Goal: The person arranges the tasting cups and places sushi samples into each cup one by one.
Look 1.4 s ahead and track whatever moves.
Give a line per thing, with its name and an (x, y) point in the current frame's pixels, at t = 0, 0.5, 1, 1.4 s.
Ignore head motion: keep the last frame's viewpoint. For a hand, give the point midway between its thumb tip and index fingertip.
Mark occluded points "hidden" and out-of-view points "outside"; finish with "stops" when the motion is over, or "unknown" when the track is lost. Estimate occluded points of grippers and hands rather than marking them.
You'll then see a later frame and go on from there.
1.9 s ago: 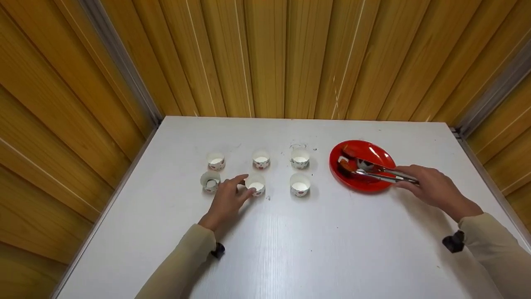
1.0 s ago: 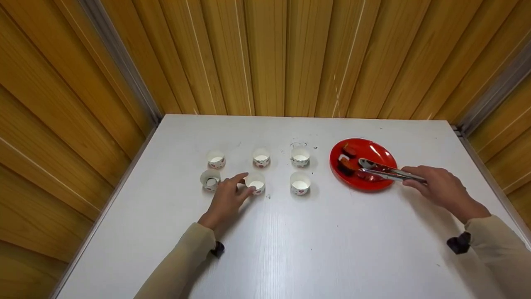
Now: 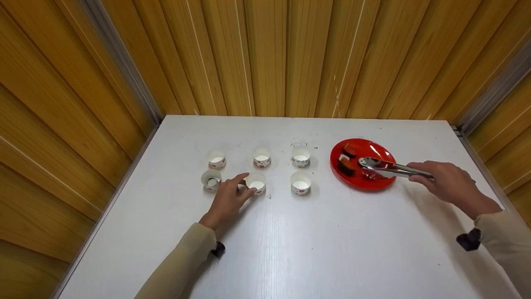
metal tongs: (397, 169) (397, 162) (378, 157) (361, 153)
seaweed-wrapped sushi roll: (365, 165) (367, 160) (348, 156) (332, 153)
right hand: (412, 178) (413, 171) (394, 164) (374, 159)

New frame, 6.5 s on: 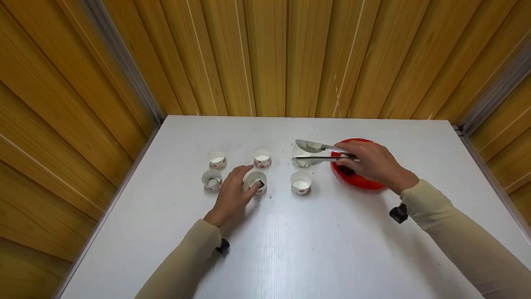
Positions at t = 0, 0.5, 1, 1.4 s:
metal tongs: (329, 153) (349, 153) (362, 152) (371, 152)
left hand: (261, 177) (271, 175) (286, 178) (296, 179)
right hand: (341, 160) (359, 159) (376, 159) (386, 159)

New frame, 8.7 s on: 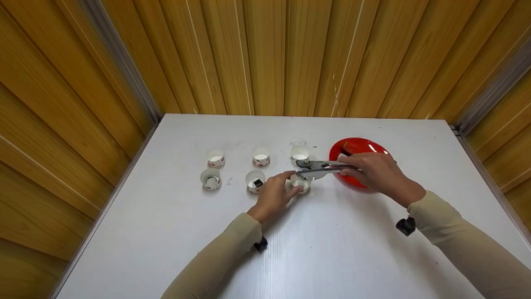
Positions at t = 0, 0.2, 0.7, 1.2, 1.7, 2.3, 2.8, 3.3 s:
metal tongs: (330, 167) (329, 168) (328, 168) (328, 169) (328, 168) (333, 163) (343, 156) (354, 150)
seaweed-wrapped sushi roll: (304, 169) (301, 169) (301, 170) (300, 181) stops
left hand: (303, 182) (303, 182) (303, 182) (304, 182) (304, 182) (304, 182) (303, 179) (294, 168)
right hand: (344, 173) (342, 174) (341, 174) (341, 174) (342, 174) (347, 169) (356, 163) (369, 157)

